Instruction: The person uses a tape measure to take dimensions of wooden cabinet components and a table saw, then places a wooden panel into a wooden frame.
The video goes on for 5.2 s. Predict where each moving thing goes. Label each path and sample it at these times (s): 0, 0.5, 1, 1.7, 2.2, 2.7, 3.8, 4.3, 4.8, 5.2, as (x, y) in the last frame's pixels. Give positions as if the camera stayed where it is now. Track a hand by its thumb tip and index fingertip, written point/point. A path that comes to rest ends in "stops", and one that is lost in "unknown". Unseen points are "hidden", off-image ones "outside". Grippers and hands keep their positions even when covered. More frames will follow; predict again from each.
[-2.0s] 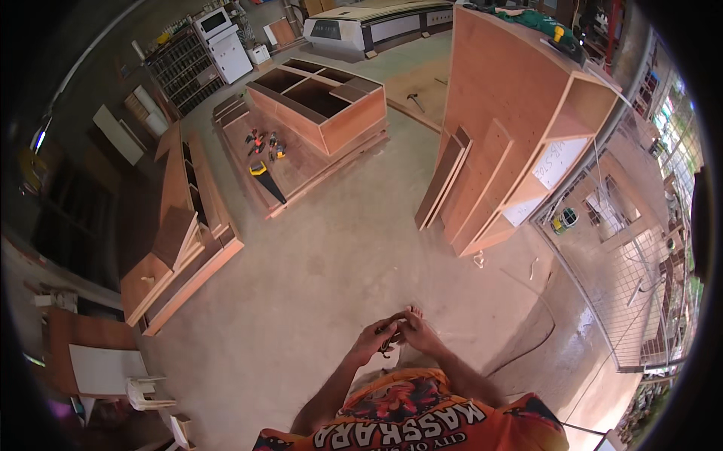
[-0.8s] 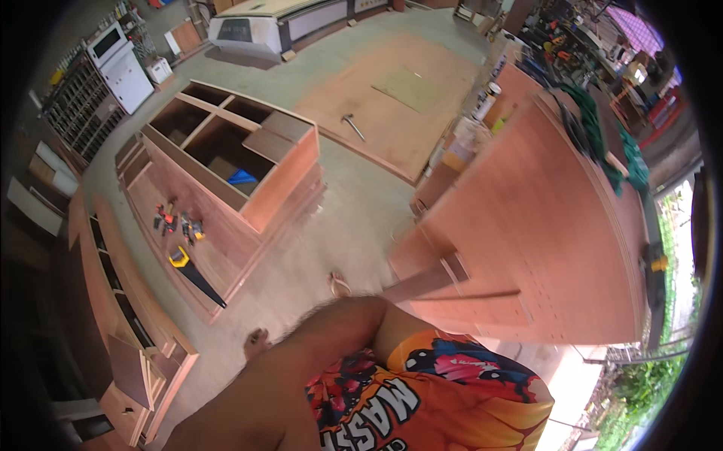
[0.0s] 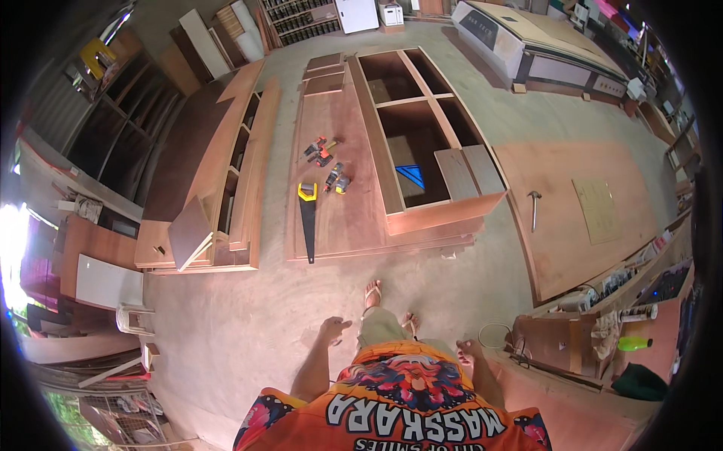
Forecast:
yellow and black tape measure: (336, 339) (345, 344) (344, 346) (342, 349) (345, 343) (345, 344) (346, 344) (345, 345) (344, 343) (376, 303)
left hand: (355, 324)/(345, 322) (364, 331)/(353, 327) (362, 334)/(352, 330) (361, 337)/(350, 332) (363, 330)/(353, 327) (363, 333)/(353, 330) (364, 332)/(354, 329) (363, 332)/(354, 329) (363, 332)/(354, 329) (383, 308)/(379, 297)
right hand: (457, 341)/(461, 345) (453, 321)/(457, 324) (452, 329)/(455, 332) (451, 334)/(454, 337) (450, 331)/(453, 335) (450, 333)/(453, 336) (450, 332)/(452, 335) (450, 332)/(452, 336) (448, 332)/(451, 335) (425, 304)/(425, 311)

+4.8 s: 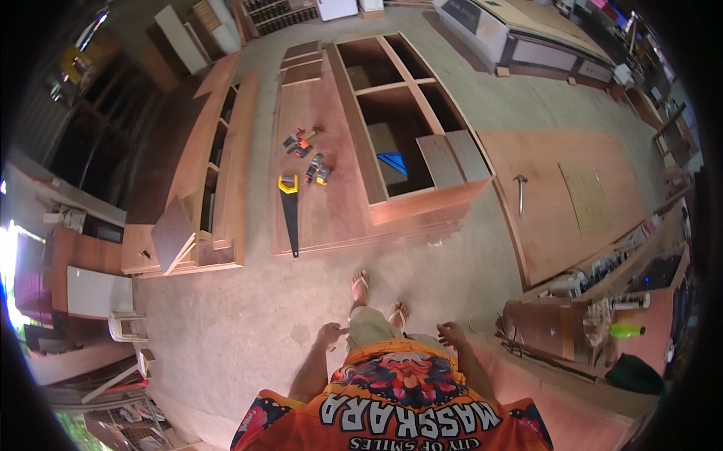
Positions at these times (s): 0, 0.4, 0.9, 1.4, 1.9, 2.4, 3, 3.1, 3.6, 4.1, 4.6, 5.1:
yellow and black tape measure: (333, 343) (362, 302) (390, 277) (403, 253) (397, 242) (397, 225) (392, 247) (393, 247) (386, 253) stops
left hand: (351, 331)/(342, 328) (369, 307)/(364, 296) (395, 284)/(391, 263) (407, 258)/(406, 245) (402, 246)/(398, 242) (398, 230)/(396, 226) (395, 251)/(391, 249) (394, 250)/(392, 247) (392, 254)/(391, 251) stops
right hand: (437, 325)/(440, 328) (411, 300)/(412, 307) (392, 267)/(396, 275) (410, 249)/(416, 254) (410, 244)/(415, 243) (428, 223)/(433, 225) (425, 230)/(423, 219) (429, 234)/(425, 223) (432, 247)/(428, 241) (455, 254)/(453, 251) (460, 247)/(463, 246) (448, 242)/(440, 236)

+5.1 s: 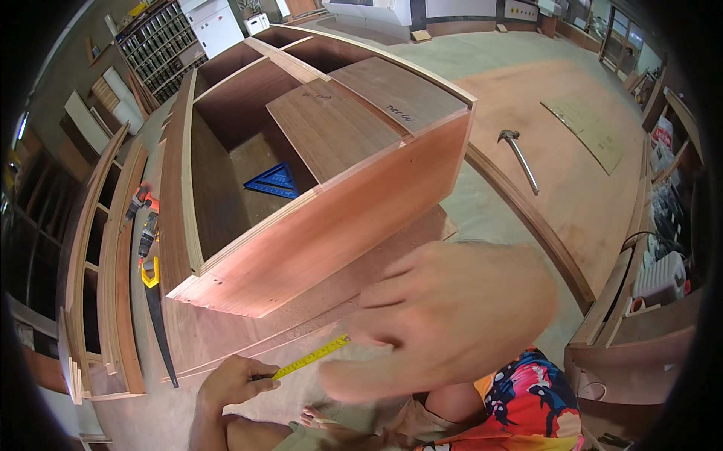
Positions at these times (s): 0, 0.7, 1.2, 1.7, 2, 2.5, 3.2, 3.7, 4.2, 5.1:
left hand: (276, 385)/(276, 372) (274, 391)/(276, 378) (277, 390)/(279, 375) (277, 390)/(273, 357) (279, 391)/(273, 364) (284, 389)/(277, 364) (283, 389)/(276, 363) (283, 390)/(276, 364) (283, 391)/(275, 364) (293, 388)/(289, 360)
right hand: (408, 373)/(352, 371) (392, 391)/(326, 399) (405, 393)/(331, 401) (414, 392)/(330, 399) (408, 392)/(341, 392) (399, 389)/(345, 392) (392, 387)/(362, 385) (411, 395)/(389, 390) (390, 376)/(372, 373) (402, 390)/(351, 406)

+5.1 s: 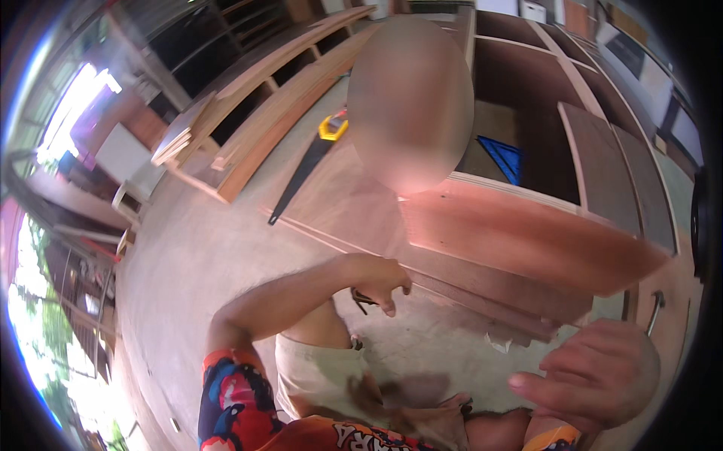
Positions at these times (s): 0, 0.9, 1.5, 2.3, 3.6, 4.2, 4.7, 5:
yellow and black tape measure: (364, 295) (384, 291) (384, 293) hidden hidden hidden (458, 275) (458, 275)
small plywood panel: (599, 163) (599, 163) (599, 163) (599, 163) (599, 170) (592, 68) outside (532, 76)
left hand: (385, 317)/(401, 292) (373, 311)/(387, 291) (377, 308)/(391, 290) (552, 267)/(570, 211) (578, 224)/(585, 159) (591, 74)/(578, 53) unknown
right hand: (538, 393)/(515, 379) (533, 394)/(548, 378) (530, 407)/(536, 391) (508, 402)/(503, 364) (547, 368)/(542, 347) (560, 391)/(568, 371) (531, 281)/(533, 223) (590, 238)/(563, 201)

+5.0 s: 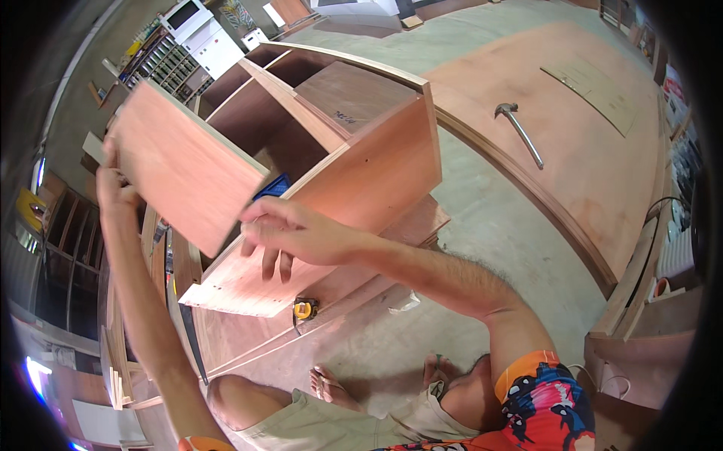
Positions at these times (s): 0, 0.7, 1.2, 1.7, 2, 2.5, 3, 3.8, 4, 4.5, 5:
small plywood panel: (183, 167) (275, 153) (287, 152) (290, 153) (290, 152) (290, 152) (258, 147) (266, 169) (281, 163) (285, 149) (288, 144)
left hand: (114, 140)/(129, 136) (229, 127)/(246, 127) (255, 129)/(267, 132) (256, 129)/(269, 132) (258, 128)/(270, 131) (258, 128)/(269, 132) (214, 121)/(226, 119) (250, 206)/(248, 200) (255, 184)/(245, 163) (253, 160)/(267, 163) (259, 156)/(271, 157)
right hand: (250, 239)/(243, 226) (297, 184)/(309, 194) (300, 185)/(320, 193) (304, 182)/(328, 188) (305, 182)/(328, 188) (303, 184)/(326, 187) (280, 182)/(303, 187) (294, 179)/(265, 185) (300, 183)/(293, 192) (293, 170)/(300, 196) (300, 169)/(322, 204)

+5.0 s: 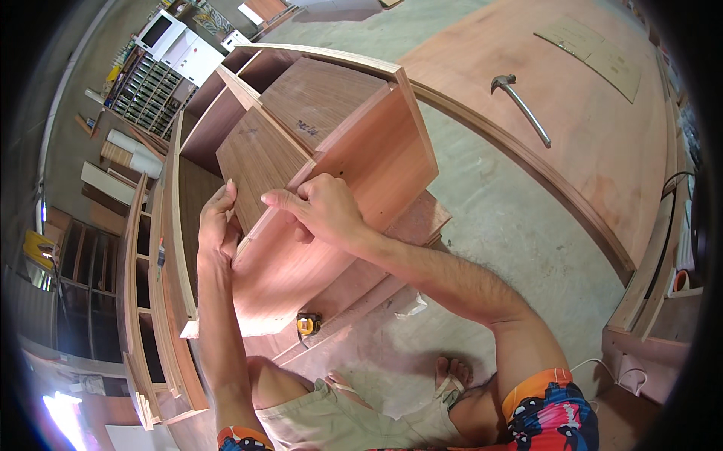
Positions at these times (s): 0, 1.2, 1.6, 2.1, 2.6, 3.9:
left hand: (231, 180)/(246, 176) (232, 179)/(247, 174) (232, 181)/(247, 176) (232, 182)/(248, 176) (243, 177)/(250, 175) outside
right hand: (268, 195)/(301, 226) (276, 203)/(300, 206) (277, 205)/(302, 206) (276, 207)/(300, 204) (287, 198)/(310, 197) unknown

